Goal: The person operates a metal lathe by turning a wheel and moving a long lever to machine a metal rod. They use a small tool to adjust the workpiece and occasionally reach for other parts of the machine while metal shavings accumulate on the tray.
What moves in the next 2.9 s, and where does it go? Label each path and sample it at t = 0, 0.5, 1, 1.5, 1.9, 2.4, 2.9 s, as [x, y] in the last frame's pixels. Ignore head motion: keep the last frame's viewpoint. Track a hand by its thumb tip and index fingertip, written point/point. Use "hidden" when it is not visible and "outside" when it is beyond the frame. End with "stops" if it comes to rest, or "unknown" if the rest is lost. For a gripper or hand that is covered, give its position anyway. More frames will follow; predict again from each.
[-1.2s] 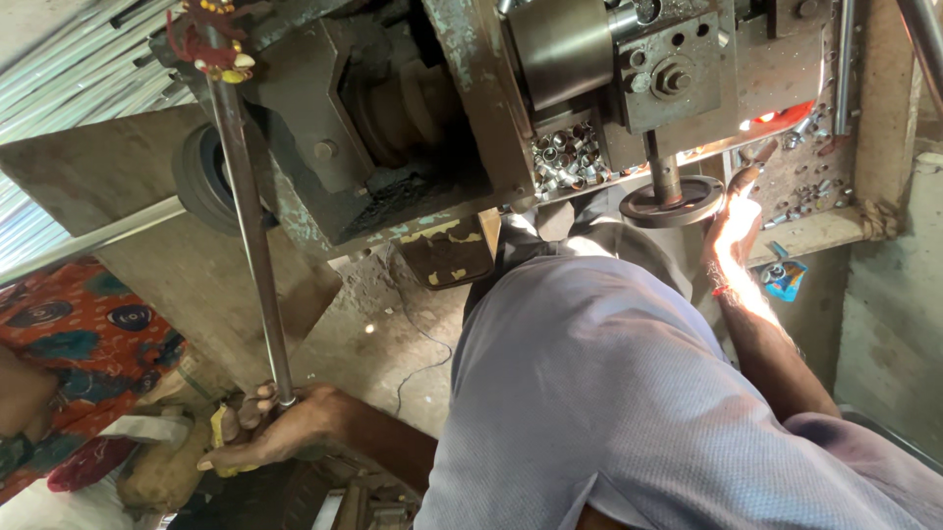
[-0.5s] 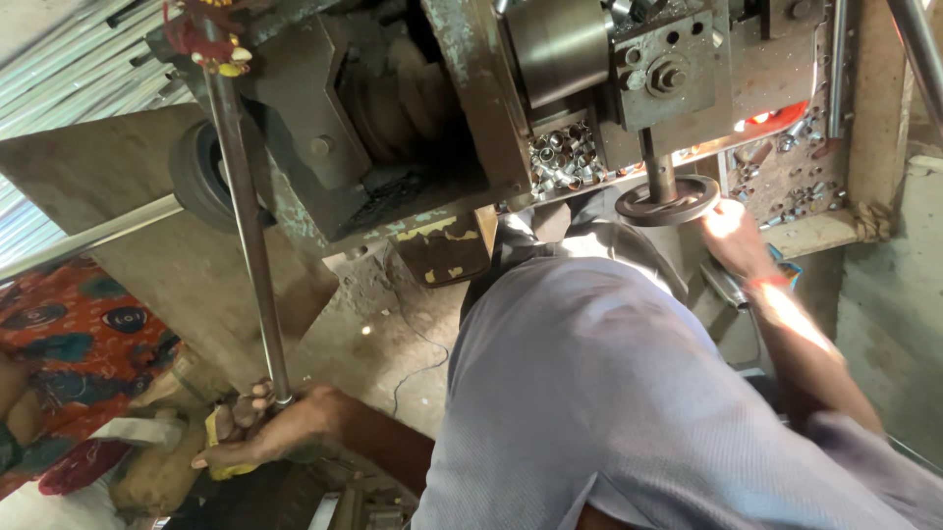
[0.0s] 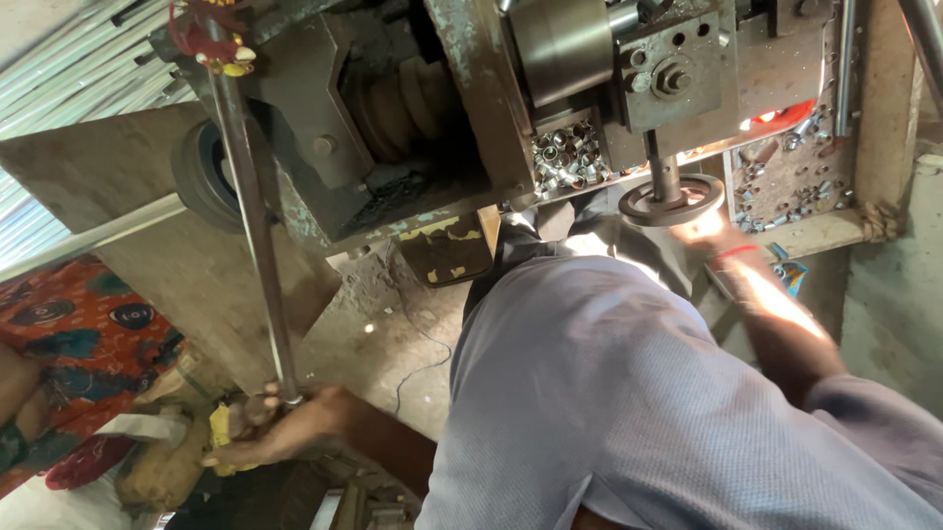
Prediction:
right hand: [638, 201]/[638, 192] [634, 231]/[636, 226] [749, 162]/[710, 212] [742, 166]/[711, 193] [703, 195]/[690, 202] [657, 241]/[642, 242] [617, 210]/[612, 204]

